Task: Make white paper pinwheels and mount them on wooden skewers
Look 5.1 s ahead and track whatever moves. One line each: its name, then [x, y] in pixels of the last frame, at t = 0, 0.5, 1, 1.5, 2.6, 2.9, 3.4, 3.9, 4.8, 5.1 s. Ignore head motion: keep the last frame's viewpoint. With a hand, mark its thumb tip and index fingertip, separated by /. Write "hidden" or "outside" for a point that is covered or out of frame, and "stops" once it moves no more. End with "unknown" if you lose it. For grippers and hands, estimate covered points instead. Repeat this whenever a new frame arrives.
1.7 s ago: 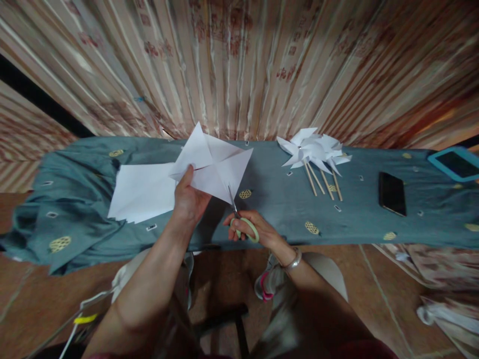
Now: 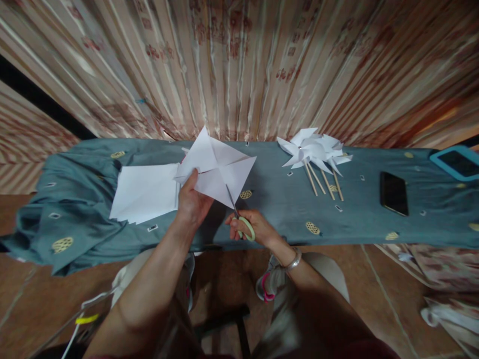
slit white paper square: [217, 168] [216, 168] [221, 171] [220, 171] [222, 173] [223, 174] [223, 174] [222, 176] [235, 198] [237, 198]
green-handled scissors: [238, 215] [238, 216] [239, 216] [239, 216] [239, 214] [240, 214] [240, 214] [243, 222] [295, 200] [290, 197]
left hand: [197, 168]/[205, 161] [197, 167]/[202, 160] [202, 171]/[212, 169] [201, 171]/[211, 168] [205, 174]/[214, 173] [207, 175]/[218, 174] [206, 175]/[218, 174] [207, 173]/[216, 173] [219, 187]/[207, 168] [230, 209]/[230, 189]
right hand: [227, 222]/[227, 228] [225, 224]/[227, 228] [226, 220]/[229, 228] [225, 221]/[228, 226] [225, 218]/[231, 228] [225, 217]/[232, 229] [225, 216]/[233, 229] [230, 219]/[233, 233] [291, 207]/[307, 191] [292, 201]/[299, 190]

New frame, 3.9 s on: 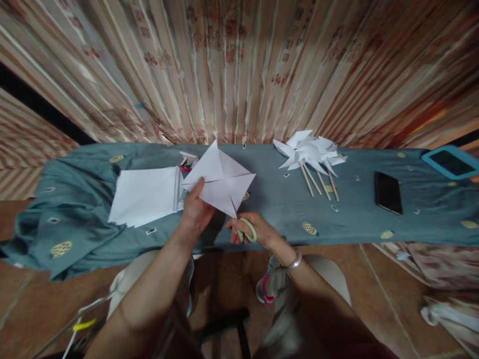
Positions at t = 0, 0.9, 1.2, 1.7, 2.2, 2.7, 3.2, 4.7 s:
slit white paper square: [220, 178] [233, 200] stops
green-handled scissors: [241, 223] [293, 201] [288, 198] [290, 195] stops
green and white glue stick: hidden [188, 188] [188, 188] [188, 188] [188, 188] [184, 192] [190, 189] [242, 188]
left hand: [205, 176]/[214, 176] [217, 189]/[205, 171] [228, 210]/[228, 191] [241, 231]/[246, 209] [202, 197]/[205, 179] [153, 184]/[148, 164] [173, 191]/[167, 167] [231, 213]/[237, 209]
right hand: [228, 220]/[231, 235] [288, 208]/[304, 192] [289, 203]/[296, 191] [263, 191]/[261, 184] [225, 198]/[220, 189] [176, 203]/[188, 182] [199, 188]/[201, 187] [236, 192]/[239, 187]

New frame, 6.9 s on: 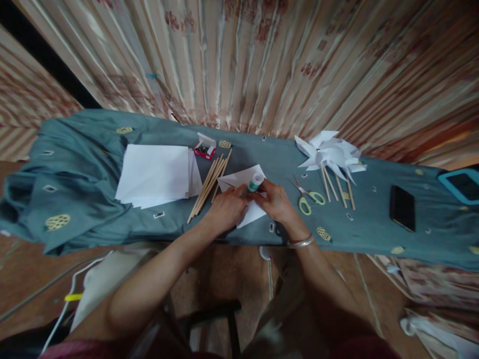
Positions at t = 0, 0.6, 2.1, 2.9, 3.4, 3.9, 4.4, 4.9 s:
green and white glue stick: [254, 183] [254, 182] [264, 177] [259, 182] [258, 183] [256, 185] [274, 173] [263, 180]
right hand: [252, 194]/[250, 189] [250, 192]/[250, 189] [252, 187]/[255, 187] [251, 192]/[253, 191] [251, 193]/[251, 191] [249, 193]/[250, 192] [258, 178]/[258, 183] [251, 191]/[254, 190]

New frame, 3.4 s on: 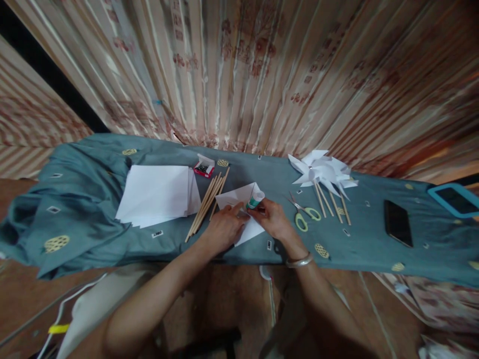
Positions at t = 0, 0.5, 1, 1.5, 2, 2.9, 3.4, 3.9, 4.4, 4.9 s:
green and white glue stick: [255, 200] [253, 202] [270, 191] [260, 197] [253, 199] [269, 193] [254, 194] [249, 198] [242, 198] [216, 216]
white glue stick cap: hidden hidden hidden hidden hidden [224, 198] [234, 198] [228, 202] [224, 199] [213, 200]
left hand: [243, 224]/[249, 220] [244, 224]/[248, 220] [242, 224]/[247, 221] [243, 224]/[248, 219] [243, 224]/[249, 220] [223, 202]/[230, 187] [233, 211]/[233, 188] [232, 210]/[231, 197] [228, 207]/[229, 192] [217, 203]/[216, 194]
right hand: [249, 210]/[249, 208] [247, 211]/[248, 210] [255, 196]/[256, 200] [249, 208]/[252, 207] [247, 209]/[248, 207] [263, 195]/[261, 191] [249, 197]/[249, 190] [253, 198]/[252, 194] [250, 200]/[247, 196] [211, 224]/[212, 226]

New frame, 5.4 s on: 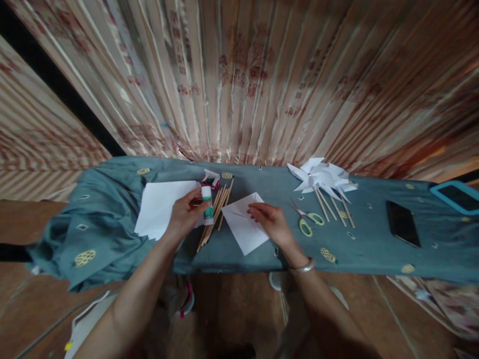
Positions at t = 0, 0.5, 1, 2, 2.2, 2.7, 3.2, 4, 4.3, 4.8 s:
white glue stick cap: [206, 192] [214, 196] stops
left hand: [213, 203]/[208, 191] [220, 206]/[216, 191] [246, 255]/[252, 242] [248, 241]/[253, 231] [247, 242]/[255, 232] [252, 244]/[260, 227] [251, 245]/[262, 225] [253, 246]/[262, 224] [253, 246]/[261, 225] [253, 247]/[260, 231]
right hand: [248, 210]/[244, 210] [264, 231]/[261, 217] [262, 246]/[258, 226] [258, 230]/[257, 222] [258, 230]/[258, 223] [259, 229]/[258, 223] [259, 229]/[258, 224] [260, 228]/[258, 223] [266, 226]/[255, 220] [261, 226]/[251, 221]

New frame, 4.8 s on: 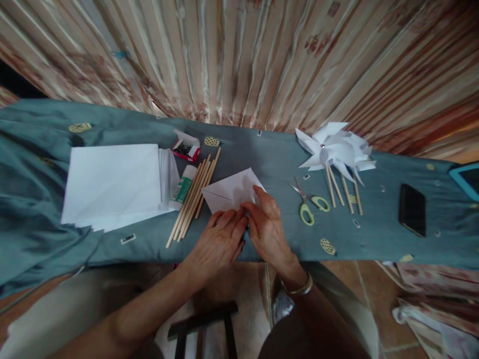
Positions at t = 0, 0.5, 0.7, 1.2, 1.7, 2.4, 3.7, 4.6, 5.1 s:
slit white paper square: [239, 199] [241, 200] [241, 199] [242, 206] [244, 210] [240, 209] [249, 226] [254, 223] [254, 230]
left hand: [239, 238]/[249, 219] [239, 238]/[247, 218] [239, 237]/[248, 215] [230, 238]/[230, 220] [223, 235]/[232, 217] [224, 237]/[232, 220] [215, 219]/[234, 207] [230, 196]/[244, 184] [241, 228]/[247, 222]
right hand: [252, 214]/[239, 206] [270, 200]/[259, 185] [269, 199]/[262, 184] [278, 207]/[271, 196] [269, 209]/[258, 196] [253, 226]/[238, 218] [284, 238]/[277, 223] [288, 243]/[283, 225] [289, 246]/[283, 228]

